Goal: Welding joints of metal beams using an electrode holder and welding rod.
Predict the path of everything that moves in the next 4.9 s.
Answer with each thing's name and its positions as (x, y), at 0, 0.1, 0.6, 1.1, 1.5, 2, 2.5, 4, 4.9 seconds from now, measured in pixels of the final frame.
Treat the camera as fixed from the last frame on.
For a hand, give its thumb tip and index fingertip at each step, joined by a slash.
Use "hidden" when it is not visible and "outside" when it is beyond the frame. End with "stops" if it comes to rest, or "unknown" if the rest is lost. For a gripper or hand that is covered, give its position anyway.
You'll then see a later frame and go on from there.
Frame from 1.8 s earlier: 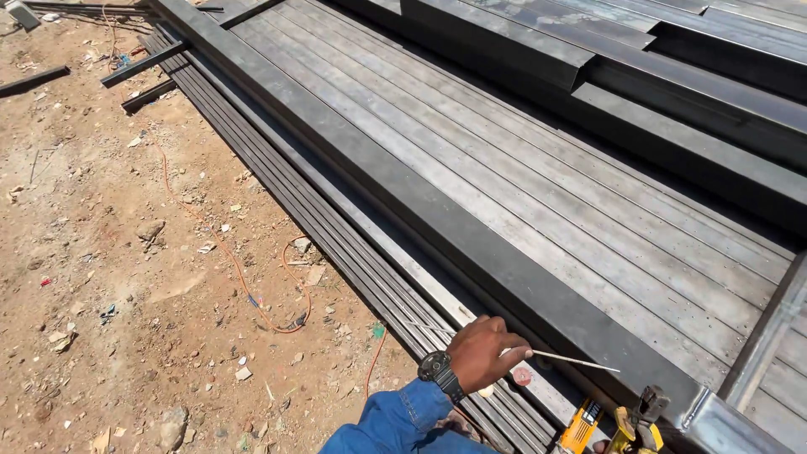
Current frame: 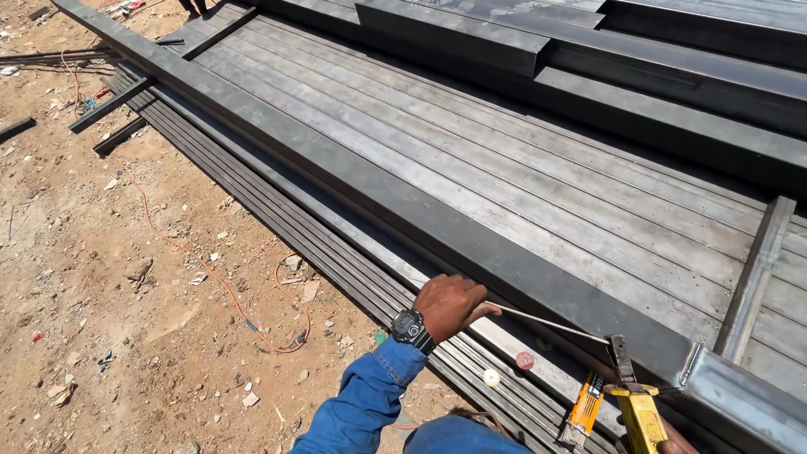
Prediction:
yellow electrode holder: (638, 406) (635, 411) (600, 436) (603, 442) outside outside outside outside outside
thin welding rod: (530, 317) (530, 315) (534, 307) (677, 282) (752, 447) (702, 409) (701, 405) (729, 437) (704, 398)
left hand: (498, 312)/(472, 304) (498, 308)/(472, 300) (505, 292)/(482, 288) (554, 388)/(551, 404) outside outside outside outside outside
right hand: (662, 435)/(637, 409) (660, 430)/(627, 405) (609, 449)/(585, 427) (571, 445)/(584, 425) outside outside outside outside outside

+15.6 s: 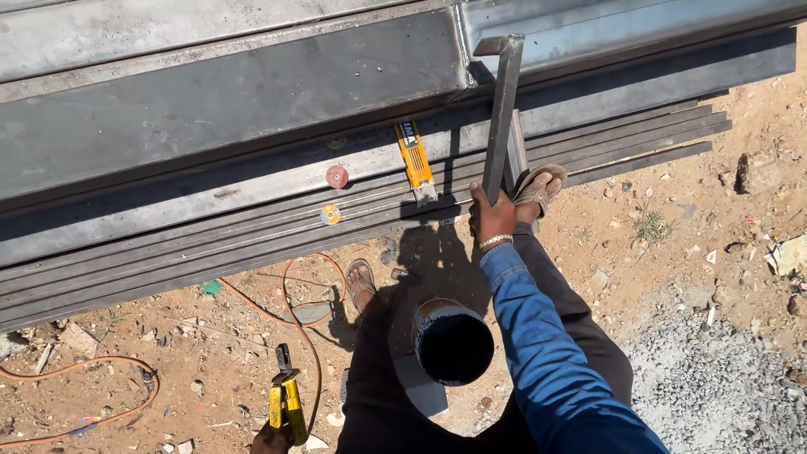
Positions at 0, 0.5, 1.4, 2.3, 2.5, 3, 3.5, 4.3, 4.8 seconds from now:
yellow electrode holder: hidden (290, 389) (307, 389) (330, 356) (358, 354) (468, 213) (533, 163) (524, 161) (528, 157)
thin welding rod: hidden (231, 327) (255, 324) (267, 262) (309, 236) (415, 75) (481, 34) (479, 46) (481, 43)
metal bar chipping hammer: (502, 116) (498, 125) (517, 145) (605, 75) (600, 106) (585, 44) stops
right hand: (475, 181)/(477, 195) (475, 190)/(475, 206) (502, 204)/(495, 219) (585, 121)/(567, 142) (595, 124)/(590, 139) (512, 207)/(500, 193) (498, 193)/(524, 152) (494, 191)/(524, 145) (495, 193)/(530, 143)

